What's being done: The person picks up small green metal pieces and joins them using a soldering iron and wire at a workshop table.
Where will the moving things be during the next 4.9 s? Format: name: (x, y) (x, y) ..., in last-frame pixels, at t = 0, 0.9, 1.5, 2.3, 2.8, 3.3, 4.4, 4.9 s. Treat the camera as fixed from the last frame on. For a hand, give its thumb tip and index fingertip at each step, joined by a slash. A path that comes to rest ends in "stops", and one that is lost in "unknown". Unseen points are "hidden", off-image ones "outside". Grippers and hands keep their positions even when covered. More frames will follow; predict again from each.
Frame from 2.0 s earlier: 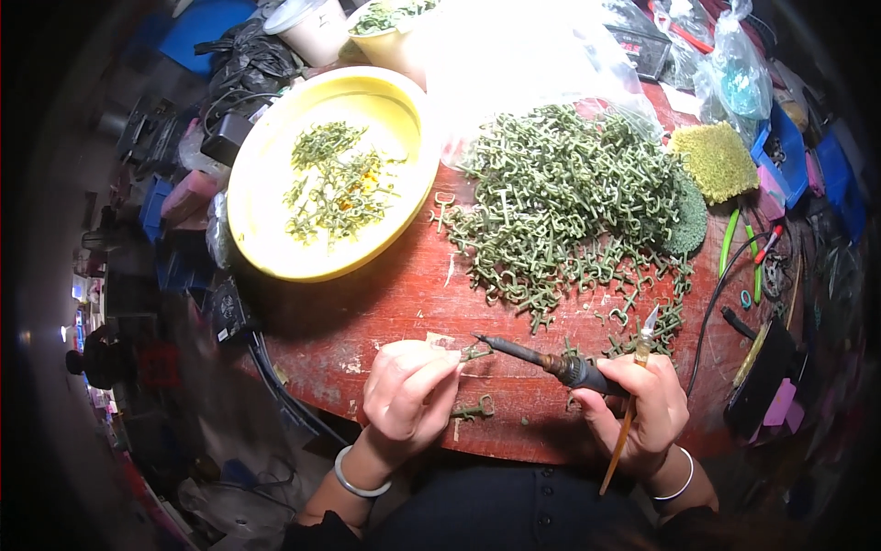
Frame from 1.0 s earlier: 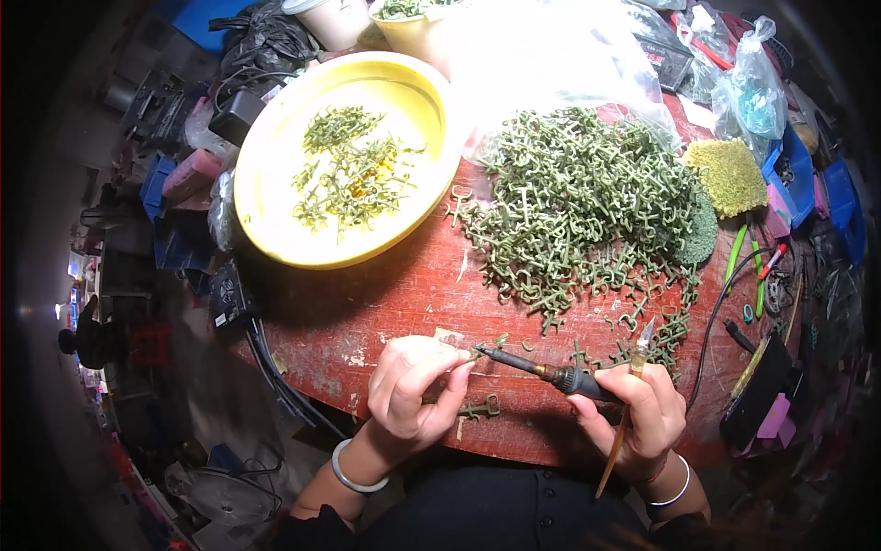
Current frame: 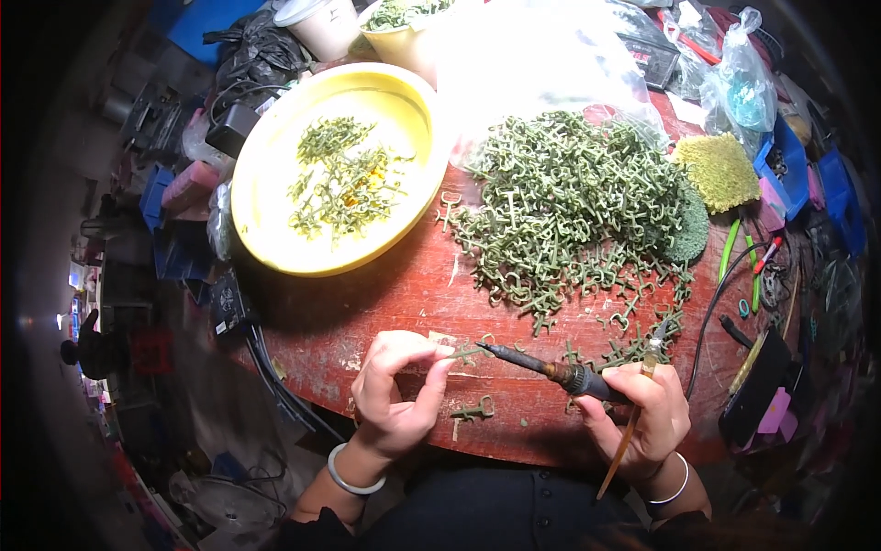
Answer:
black soldering iron: (567, 375) (557, 382) (597, 371) (568, 371) (565, 372) (562, 374) (762, 343) (781, 335)
wooden-handled craft knife: (635, 413) (626, 419) (655, 416) (631, 407) (627, 408) (624, 408) (745, 371) (741, 341)
small green forked piece: (464, 353) (464, 341) (444, 324) (457, 339) (458, 340) (458, 342) (552, 288) (559, 297)
left hand: (448, 362)/(434, 349) (439, 355)/(419, 338) (434, 353)/(439, 333) (462, 364)/(454, 321) (464, 368)/(457, 321) (463, 371)/(457, 322) (539, 311)/(548, 257) (544, 323)/(554, 272)
right hand: (576, 397)/(613, 373) (569, 400)/(603, 377) (594, 397)/(637, 369) (573, 389)/(606, 367) unknown

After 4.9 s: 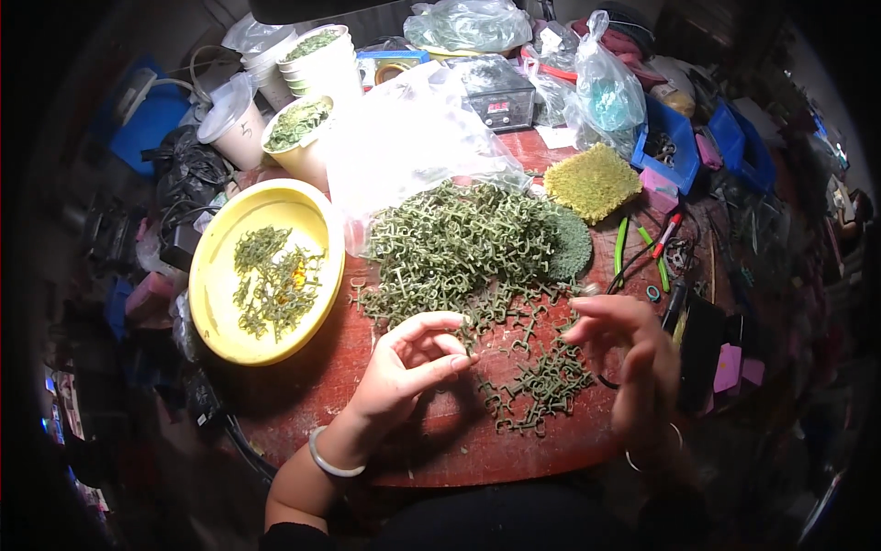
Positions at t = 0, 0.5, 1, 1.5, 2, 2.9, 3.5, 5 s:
wooden-handled craft knife: (617, 331) (586, 375) (585, 389) (580, 399) (585, 394) (566, 395) (576, 392) (668, 332)
right hand: (635, 339)/(583, 302) (539, 350)/(533, 330) (538, 372)/(527, 353) (534, 377)/(524, 358) (542, 368)/(537, 349) (525, 372)/(525, 353) (539, 369)/(539, 350) (663, 304)/(684, 317)

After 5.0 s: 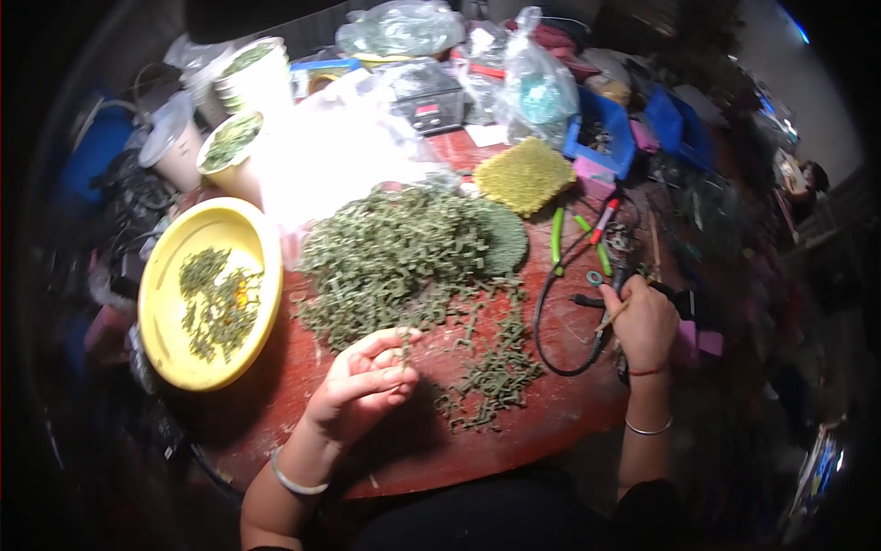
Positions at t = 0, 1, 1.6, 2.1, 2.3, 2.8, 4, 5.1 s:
black soldering iron: (624, 285) (494, 358) (487, 356) (490, 355) (485, 358) (494, 351) (481, 362) (477, 359)
wooden-handled craft knife: (615, 314) (557, 375) (551, 373) (556, 374) (551, 375) (557, 371) (546, 377) (542, 376)
right hand: (606, 287)/(629, 298) (506, 373)/(520, 341) (502, 371)/(518, 344) (505, 371)/(521, 339) (501, 374)/(517, 342) (506, 370)/(523, 339) (498, 379)/(513, 345) (496, 378)/(510, 343)

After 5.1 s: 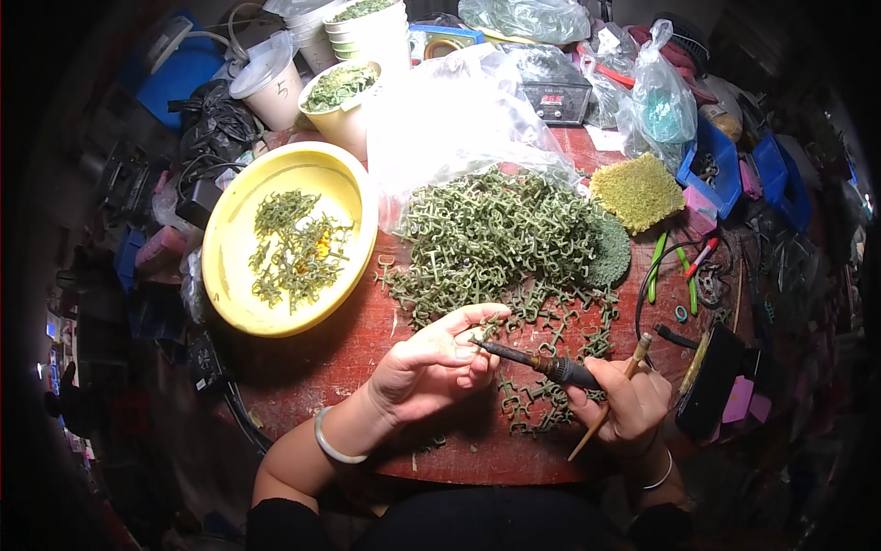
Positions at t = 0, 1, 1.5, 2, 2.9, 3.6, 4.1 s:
black soldering iron: (556, 368) (605, 355) (610, 353) (601, 350) (705, 335) stops
wooden-handled craft knife: (611, 399) (643, 401) (644, 396) (638, 389) (701, 357) (588, 353) (573, 370)
small green forked piece: (486, 332) (497, 346) hidden hidden hidden hidden hidden
left hand: (465, 353)/(499, 307) (484, 374)/(502, 311) (285, 257)/(286, 205) (274, 258)/(291, 210) (440, 304)/(438, 302) (476, 335)/(450, 355) (493, 376)/(482, 358)
right hand: (565, 390)/(590, 359) (597, 366)/(629, 348) (599, 363)/(628, 347) (592, 359)/(620, 345) (702, 339)/(714, 327) (576, 346)/(578, 334) (568, 368)/(557, 356)

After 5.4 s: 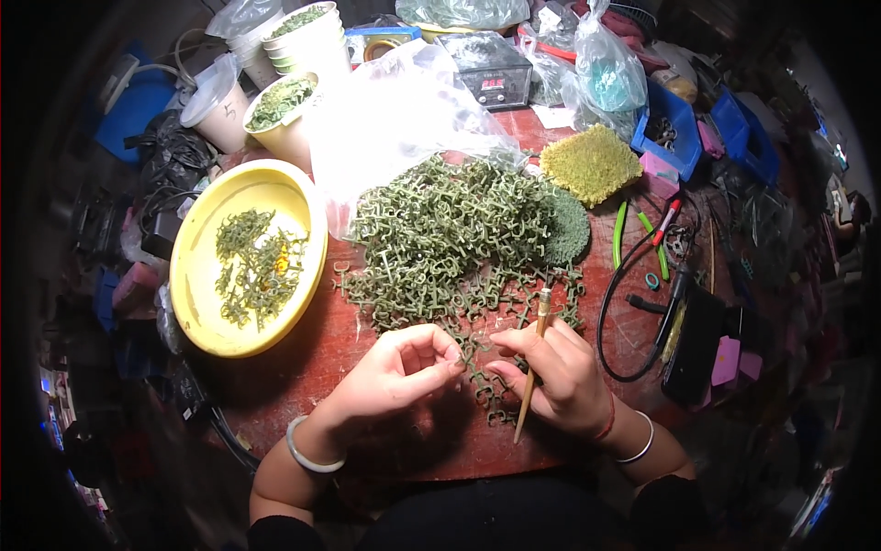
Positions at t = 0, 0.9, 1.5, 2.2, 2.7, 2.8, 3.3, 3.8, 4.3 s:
wooden-handled craft knife: (533, 361) (532, 380) (527, 381) (533, 378) (538, 378) (538, 377) (550, 370) (564, 361) (566, 366)
small green forked piece: (464, 361) (485, 350) (476, 367) (474, 371) (480, 373) (480, 374) (486, 381) (458, 343) (472, 341)
left hand: (457, 368)/(458, 364) (472, 371)/(475, 360) (469, 378)/(472, 357) (466, 382)/(473, 361) (473, 382)/(480, 365) (478, 381)/(483, 366) (480, 389)/(487, 372) (458, 353)/(459, 337) (462, 358)/(470, 334)
right hand: (494, 370)/(498, 335) (492, 378)/(497, 364) (498, 385)/(497, 372) (495, 385)/(498, 372) (500, 386)/(507, 371) (503, 388)/(512, 372) (506, 386)/(513, 373) (531, 339)/(533, 337) (532, 357)/(530, 326)

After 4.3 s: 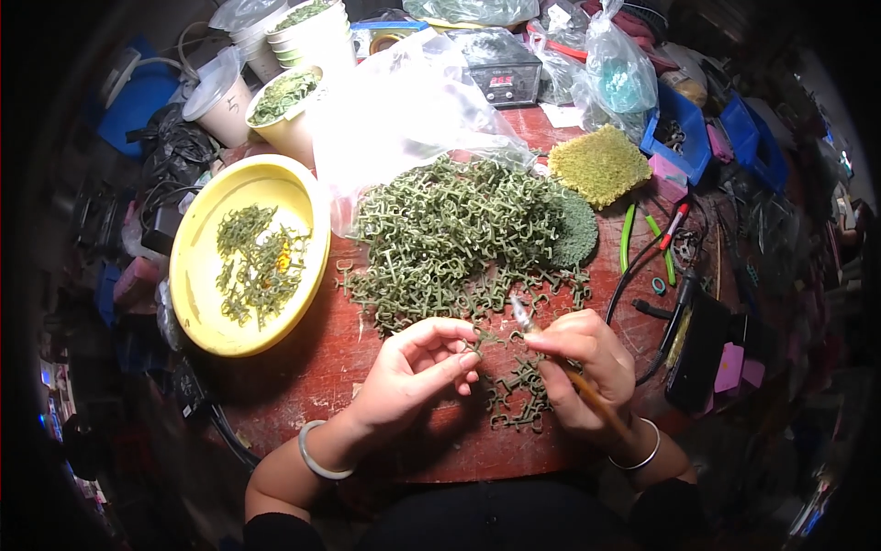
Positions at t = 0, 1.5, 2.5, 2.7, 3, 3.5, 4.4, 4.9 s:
wooden-handled craft knife: (571, 373) (570, 391) (574, 385) (578, 384) (568, 406) (570, 406) (577, 380) (580, 382)
small green forked piece: (476, 344) (469, 351) (467, 352) (466, 351) (463, 347) (464, 346) (480, 365) (484, 368)
left hand: (466, 361)/(474, 336) (469, 372)/(479, 325) (466, 377)/(482, 324) (464, 376)/(481, 325) (461, 368)/(479, 343) (462, 369)/(471, 347) (476, 386)/(476, 347) (476, 391)/(480, 350)
right hand: (537, 363)/(536, 332) (523, 371)/(519, 355) (525, 366)/(523, 351) (530, 365)/(528, 349) (517, 387)/(515, 372) (519, 386)/(517, 372) (526, 375)/(516, 358) (527, 373)/(518, 355)

